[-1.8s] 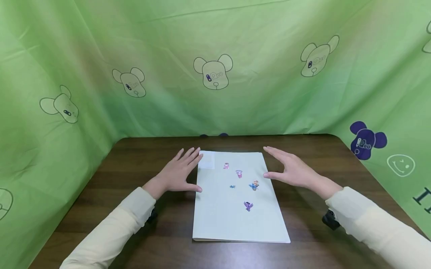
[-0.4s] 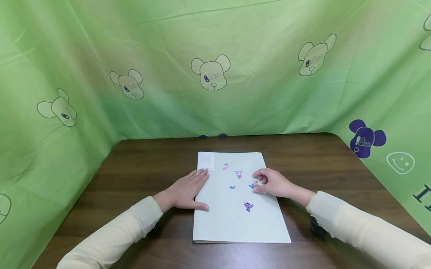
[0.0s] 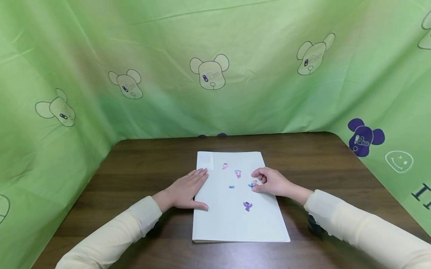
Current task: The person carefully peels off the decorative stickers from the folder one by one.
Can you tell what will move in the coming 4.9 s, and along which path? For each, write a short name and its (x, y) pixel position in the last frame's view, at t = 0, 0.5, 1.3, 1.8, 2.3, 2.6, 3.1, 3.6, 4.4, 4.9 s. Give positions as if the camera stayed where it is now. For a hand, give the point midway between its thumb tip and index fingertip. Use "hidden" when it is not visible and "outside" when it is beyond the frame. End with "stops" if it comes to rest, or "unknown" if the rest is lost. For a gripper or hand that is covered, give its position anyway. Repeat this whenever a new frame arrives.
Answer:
blue and orange cartoon sticker: (253, 184) (253, 185) (254, 183) (254, 182) (254, 181) (255, 179) (255, 179) (254, 178) (259, 172) (268, 164)
right hand: (264, 183) (264, 184) (265, 185) (264, 184) (265, 181) (266, 178) (267, 181) (266, 178) (273, 170) (280, 164)

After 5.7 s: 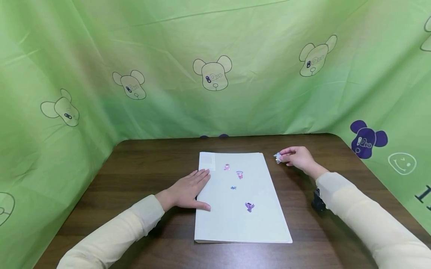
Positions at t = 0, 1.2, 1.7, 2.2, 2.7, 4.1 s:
right hand: (290, 156) (292, 158) (292, 158) (293, 158) (294, 156) (266, 181)

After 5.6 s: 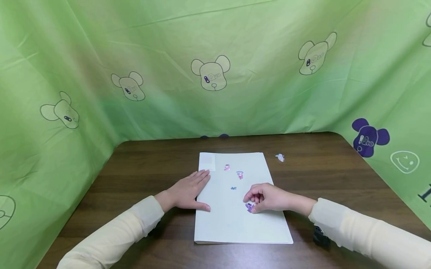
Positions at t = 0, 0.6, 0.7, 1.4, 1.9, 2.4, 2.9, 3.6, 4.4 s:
purple cartoon sticker: (250, 207) (250, 207) (250, 207) (249, 207) (249, 205) (250, 206) (249, 203) (250, 197) (259, 183)
right hand: (259, 208) (260, 209) (260, 209) (260, 208) (260, 208) (259, 209) (260, 206) (261, 196) (272, 184)

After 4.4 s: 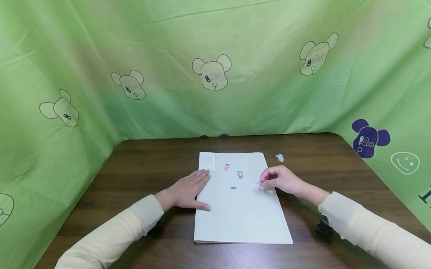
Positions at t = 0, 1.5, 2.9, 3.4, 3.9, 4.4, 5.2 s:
purple cartoon sticker: (259, 183) (287, 158) (291, 157) stops
right hand: (273, 184) (300, 158) (303, 159) (304, 158) (304, 155) (294, 155) (268, 165)

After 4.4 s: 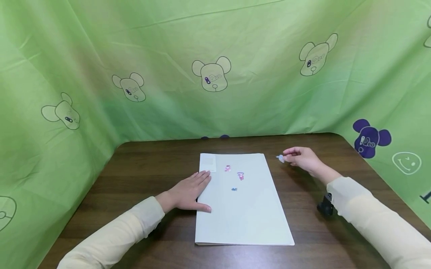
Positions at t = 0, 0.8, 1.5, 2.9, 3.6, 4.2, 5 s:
right hand: (294, 156) (269, 166) (254, 173) (251, 177) (252, 177) (252, 176) (256, 171)

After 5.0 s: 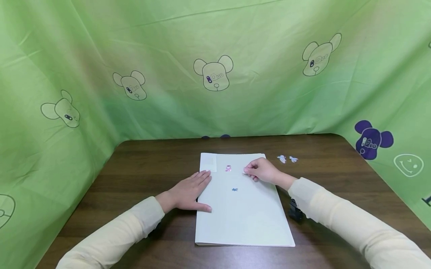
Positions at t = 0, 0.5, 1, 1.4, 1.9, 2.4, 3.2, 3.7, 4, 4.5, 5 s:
pink cartoon sticker with blue top: (245, 173) (252, 165) (260, 162) (267, 160) (279, 157) (299, 155) (303, 157) stops
right hand: (257, 171) (261, 168) (269, 165) (279, 163) (292, 158) (311, 155) (315, 159) stops

